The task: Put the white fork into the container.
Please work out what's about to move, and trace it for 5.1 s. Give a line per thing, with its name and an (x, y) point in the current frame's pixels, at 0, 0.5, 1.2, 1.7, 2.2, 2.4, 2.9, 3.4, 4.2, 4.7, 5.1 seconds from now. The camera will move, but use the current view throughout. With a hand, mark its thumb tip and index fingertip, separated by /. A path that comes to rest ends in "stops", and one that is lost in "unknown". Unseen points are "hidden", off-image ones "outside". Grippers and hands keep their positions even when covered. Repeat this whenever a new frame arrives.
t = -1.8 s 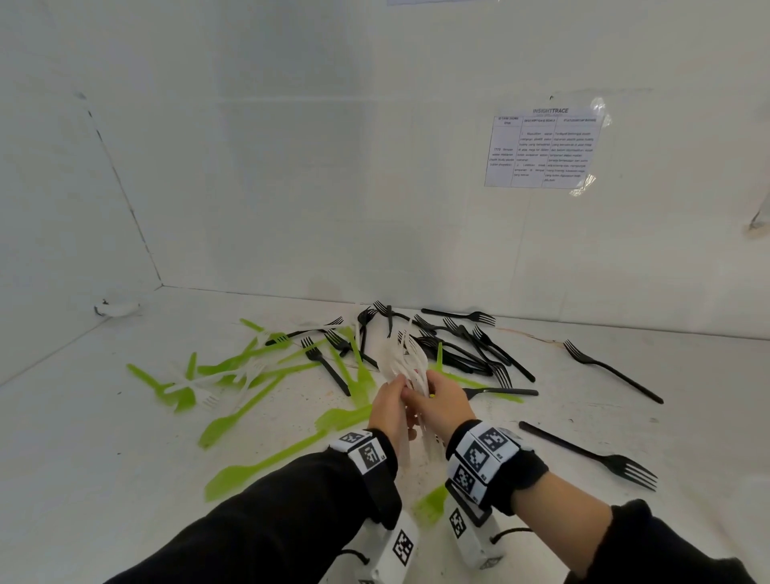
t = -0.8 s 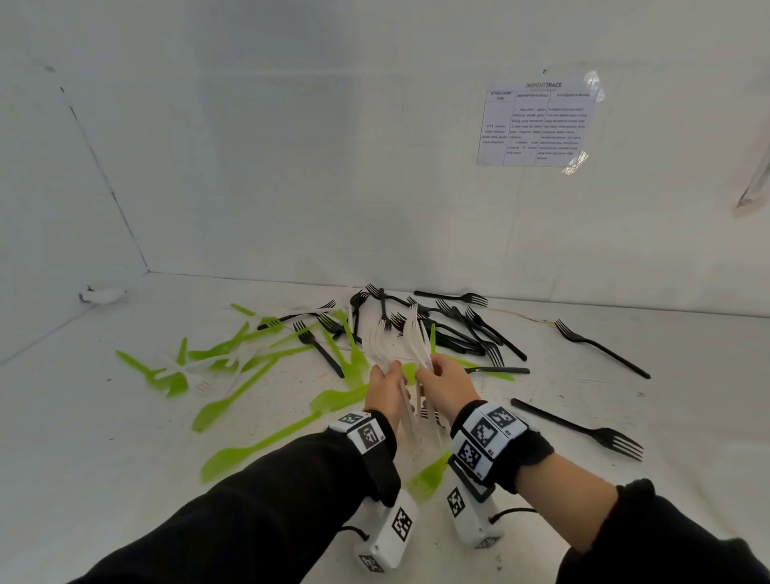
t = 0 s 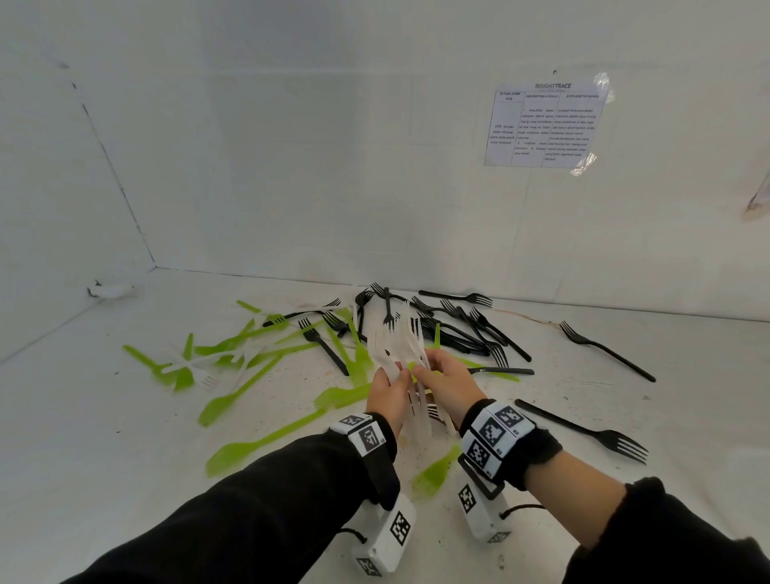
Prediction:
bunch of white plastic forks: (403, 367) (399, 365) (406, 372) (409, 380) (407, 382) (404, 380) (321, 371) (235, 367) (214, 377) (179, 365) (180, 362)
white plastic fork: (192, 361) (192, 361) (192, 361) (192, 361) (192, 361) (192, 361) (192, 361) (192, 361) (192, 361) (192, 361) (216, 350)
left hand: (405, 370)/(409, 364) (408, 366)/(410, 374) (410, 374)/(414, 369) (408, 380)/(417, 373) (412, 381)/(417, 373) (407, 373)/(411, 373) (322, 359)/(334, 364) (231, 354)/(256, 358) (218, 349)/(232, 354) (194, 354)/(196, 358) (192, 355)/(197, 357)
right hand: (414, 365)/(410, 355) (418, 368)/(416, 373) (416, 368)/(412, 366) (409, 374)/(412, 369) (412, 369)/(414, 365) (407, 377)/(409, 374) (323, 366)/(327, 366) (235, 360)/(237, 348) (224, 357)/(214, 353) (242, 358)/(243, 351) (233, 360)/(254, 351)

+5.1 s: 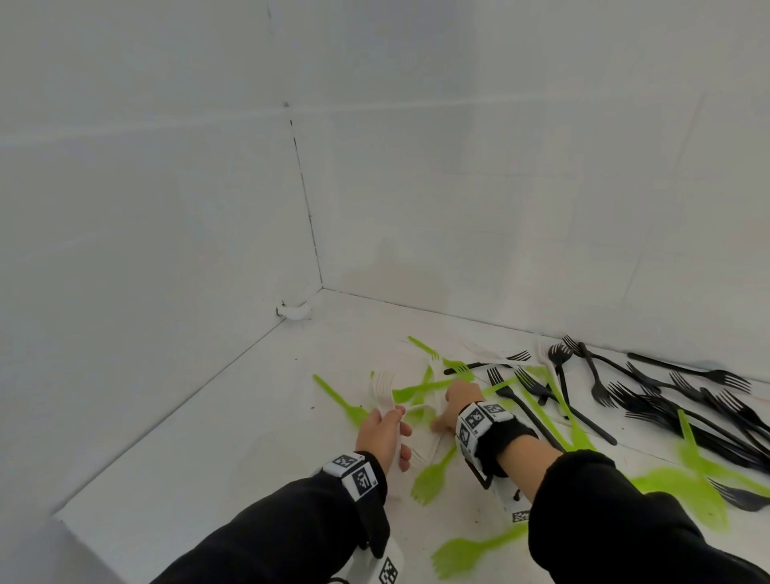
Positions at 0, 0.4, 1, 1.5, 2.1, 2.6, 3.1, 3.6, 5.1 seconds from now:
bunch of white plastic forks: (386, 417) (387, 413) (400, 410) (412, 406) (395, 415) (395, 424) (405, 440) (409, 458) (402, 449)
white plastic fork: (419, 407) (450, 394) (484, 388) (482, 405) (435, 380) (431, 382) (450, 372) (426, 410) (409, 426)
left hand: (398, 410)/(404, 414) (396, 407)/(401, 411) (415, 401)/(415, 407) (429, 403)/(427, 406) (409, 403)/(409, 413) (403, 409)/(403, 421) (406, 413)/(412, 426) (416, 429)/(424, 432) (403, 429)/(406, 426)
right hand: (431, 418)/(450, 409) (470, 392)/(483, 382) (483, 368)/(488, 375) (487, 408)/(505, 416) (424, 395)/(435, 412) (428, 396)/(439, 405) (442, 384)/(443, 401) (420, 432)/(418, 443) (417, 435)/(426, 433)

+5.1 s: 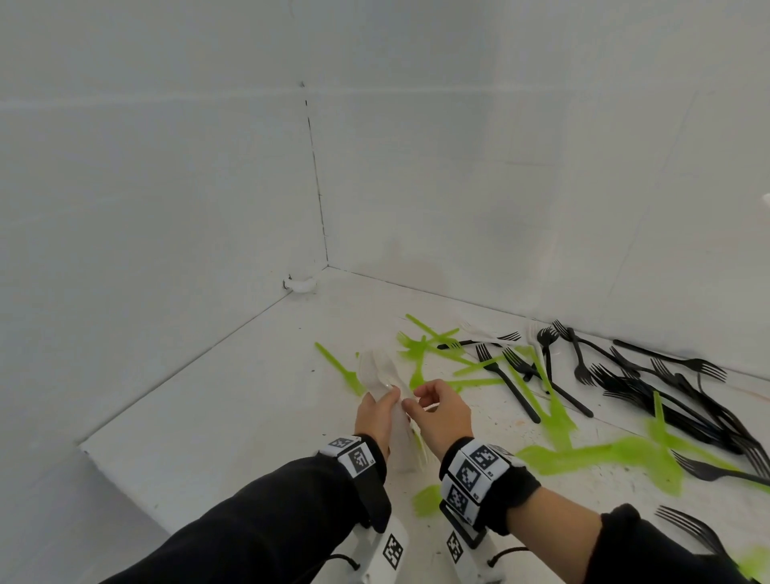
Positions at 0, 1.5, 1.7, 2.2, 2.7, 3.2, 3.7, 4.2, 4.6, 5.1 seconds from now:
bunch of white plastic forks: (392, 407) (362, 396) (368, 399) (409, 407) (485, 425) (547, 453) (569, 450) (506, 416) (497, 393) (496, 388)
white plastic fork: (480, 336) (480, 336) (480, 336) (480, 336) (480, 336) (480, 336) (480, 336) (480, 336) (480, 336) (498, 343)
black plastic fork: (546, 349) (546, 349) (546, 349) (546, 349) (546, 349) (546, 349) (546, 349) (546, 349) (546, 349) (543, 333)
left hand: (394, 390)/(397, 389) (377, 384)/(372, 386) (384, 387)/(380, 389) (423, 400)/(419, 398) (495, 413)/(497, 408) (549, 437)/(552, 434) (588, 451)/(586, 443) (525, 415)/(521, 411) (513, 386)/(509, 384) (513, 385)/(508, 387)
right hand: (407, 395)/(415, 393) (430, 397)/(401, 397) (435, 419)/(407, 422) (477, 349)/(469, 357) (502, 409)/(497, 404) (553, 432)/(556, 427) (579, 406)/(576, 369) (552, 336)/(538, 331) (503, 342)/(506, 342) (518, 342)/(520, 348)

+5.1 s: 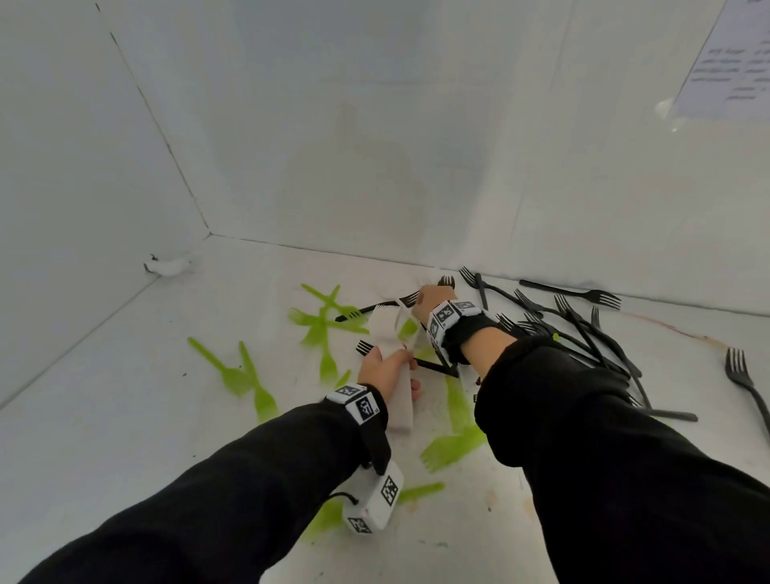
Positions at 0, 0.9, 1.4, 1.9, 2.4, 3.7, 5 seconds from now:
bunch of white plastic forks: (392, 361) (393, 365) (393, 366) (393, 368) (393, 369) (393, 370) (457, 407)
white plastic fork: (403, 302) (398, 278) (426, 257) (388, 306) (402, 295) (397, 304) (485, 398)
left hand: (410, 355)/(404, 359) (407, 355)/(403, 357) (408, 355)/(405, 358) (407, 358)/(406, 358) (408, 358)/(405, 360) (407, 360)/(403, 362) (472, 388)/(462, 384)
right hand: (417, 302)/(422, 307) (441, 278)/(437, 283) (436, 280)/(440, 276) (397, 310)/(407, 310) (413, 300)/(419, 305) (403, 309)/(414, 306) (462, 415)/(475, 427)

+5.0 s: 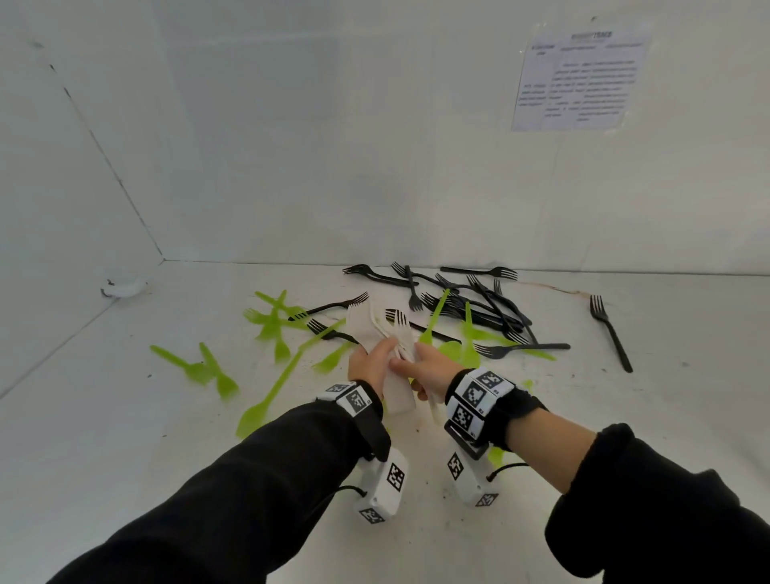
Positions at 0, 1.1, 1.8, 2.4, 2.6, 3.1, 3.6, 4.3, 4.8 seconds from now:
bunch of white plastic forks: (385, 355) (455, 398) (523, 416) (619, 420) (655, 428) (691, 449) (719, 455) outside outside
white plastic fork: (409, 349) (470, 375) (551, 399) (652, 407) (648, 411) hidden hidden hidden hidden
left hand: (395, 339)/(390, 340) (453, 379)/(448, 371) (524, 399)/(515, 386) (615, 399)/(605, 390) (634, 401)/(614, 393) (667, 418)/(644, 405) (717, 436)/(685, 405) outside outside
right hand: (388, 359)/(398, 366) (465, 385)/(452, 382) (534, 403)/(529, 398) (647, 396)/(620, 385) (659, 411)/(628, 403) (690, 420)/(682, 408) (723, 423)/(690, 390) outside outside

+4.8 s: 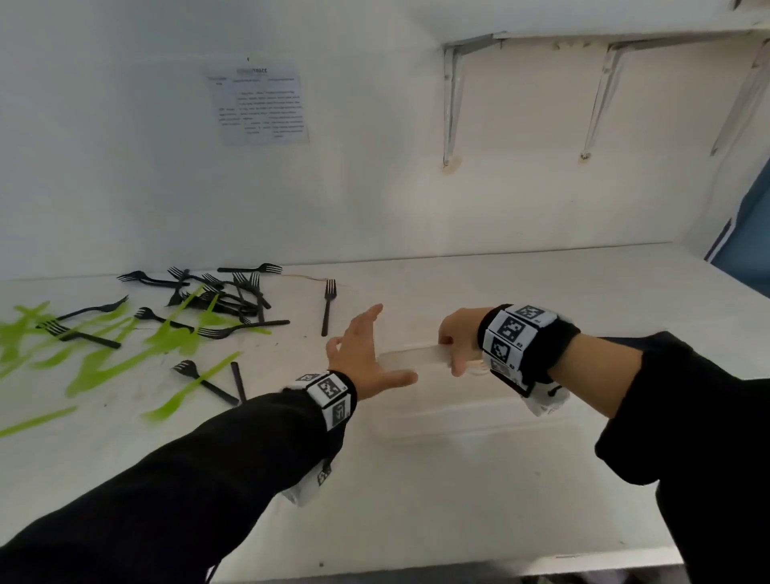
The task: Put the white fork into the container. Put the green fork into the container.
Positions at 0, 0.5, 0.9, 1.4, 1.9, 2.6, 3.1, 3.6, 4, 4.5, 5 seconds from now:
bunch of white plastic forks: (419, 356) (413, 380) (406, 385) (401, 380) (418, 378) hidden hidden hidden hidden hidden hidden
green plastic fork: (24, 425) (24, 425) (24, 425) (24, 425) (24, 425) (24, 425) (9, 431) (37, 384) (6, 361) (6, 366) (36, 366)
green plastic fork: (190, 388) (190, 388) (190, 388) (190, 388) (190, 388) (184, 392) (149, 326) (71, 355) (68, 350) (133, 352) (140, 349)
green plastic fork: (111, 371) (111, 371) (111, 371) (111, 371) (111, 371) (111, 371) (111, 371) (93, 373) (81, 381) (118, 385) (118, 359)
left hand: (416, 373)/(379, 304) (420, 418)/(364, 336) (420, 414)/(362, 340) (423, 414)/(366, 341) (398, 383)/(357, 331) (48, 414)/(62, 408) (30, 418)/(58, 404) (13, 392)/(37, 381) (20, 388)/outside (7, 380)/(4, 370) (4, 374)/(24, 382)
right hand: (452, 371)/(449, 351) (444, 390)/(429, 361) (432, 400)/(417, 365) (421, 391)/(415, 355) (355, 312)/(362, 310) (186, 385)/(179, 381) (152, 339)/(155, 340) (67, 358)/(77, 369) (60, 359)/(58, 364) (97, 370)/(144, 356) (131, 347)/(132, 355)

